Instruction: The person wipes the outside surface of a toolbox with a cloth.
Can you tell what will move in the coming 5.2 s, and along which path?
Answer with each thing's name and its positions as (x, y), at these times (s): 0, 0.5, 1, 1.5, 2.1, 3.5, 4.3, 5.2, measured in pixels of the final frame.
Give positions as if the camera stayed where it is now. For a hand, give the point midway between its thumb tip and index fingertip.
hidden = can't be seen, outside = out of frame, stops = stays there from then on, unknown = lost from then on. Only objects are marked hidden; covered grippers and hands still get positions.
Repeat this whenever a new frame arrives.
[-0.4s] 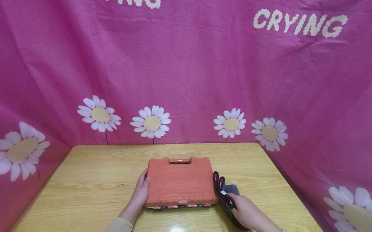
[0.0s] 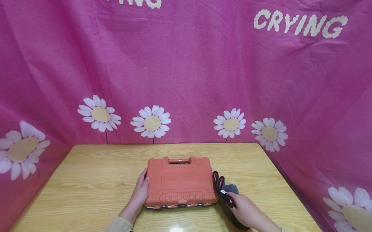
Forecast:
folded gray cloth with black trim: (228, 198) (227, 201) (224, 203) (216, 205) (202, 207) (167, 209) (163, 209) (174, 206)
right hand: (225, 198) (226, 204) (219, 208) (210, 207) (198, 211) (169, 215) (163, 217) (173, 197)

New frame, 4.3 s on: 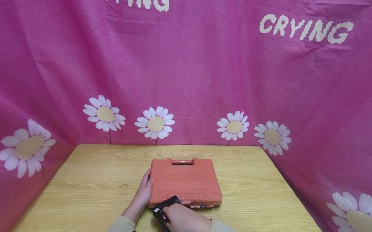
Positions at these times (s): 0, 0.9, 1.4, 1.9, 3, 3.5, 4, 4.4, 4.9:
folded gray cloth with black trim: (166, 210) (177, 208) (193, 179) (215, 162) (231, 159) stops
right hand: (166, 218) (176, 199) (202, 168) (225, 152) (243, 152) stops

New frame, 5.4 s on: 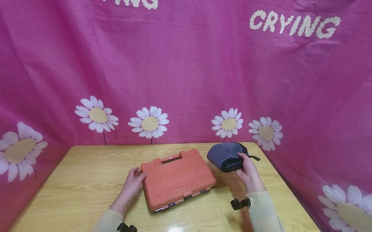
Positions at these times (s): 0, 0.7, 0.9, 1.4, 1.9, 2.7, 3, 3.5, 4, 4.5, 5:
left hand: (147, 167) (153, 168) (153, 169) (150, 172) (149, 176) (150, 185) (150, 185) (151, 178) (153, 178) (154, 179) (156, 181)

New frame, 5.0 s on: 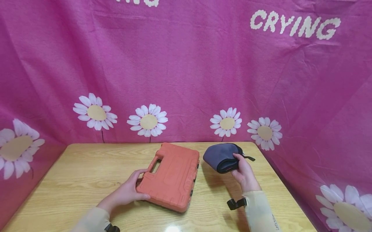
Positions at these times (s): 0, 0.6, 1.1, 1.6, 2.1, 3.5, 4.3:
folded gray cloth with black trim: (223, 158) (222, 158) (222, 158) (222, 158) (221, 159) (220, 172) (208, 195)
left hand: (154, 179) (158, 182) (161, 182) (162, 182) (161, 182) (155, 176) (154, 166)
right hand: (233, 150) (233, 150) (233, 151) (232, 151) (232, 151) (226, 162) (210, 193)

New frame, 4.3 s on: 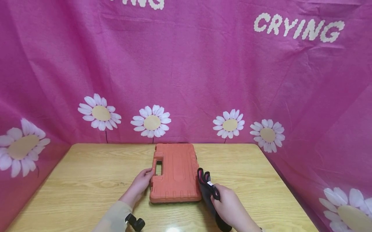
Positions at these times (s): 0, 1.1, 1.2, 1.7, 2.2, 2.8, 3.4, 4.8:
folded gray cloth with black trim: (211, 196) (198, 196) (196, 197) (183, 199) (170, 200) (164, 200) (162, 199) (219, 156)
right hand: (213, 194) (192, 203) (190, 203) (177, 206) (167, 208) (159, 207) (161, 203) (229, 146)

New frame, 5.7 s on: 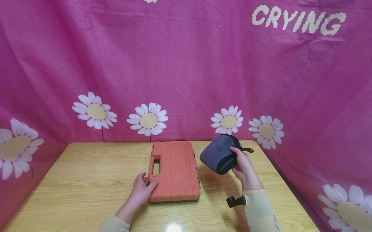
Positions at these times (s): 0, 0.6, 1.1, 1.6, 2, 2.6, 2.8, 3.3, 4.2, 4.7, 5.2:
orange plastic toolbox: (174, 171) (174, 171) (173, 171) (175, 174) (176, 176) stops
left hand: (155, 174) (159, 179) (156, 177) (156, 173) (156, 171) (156, 168) (151, 168) (148, 176) (150, 174) (151, 166) (152, 163)

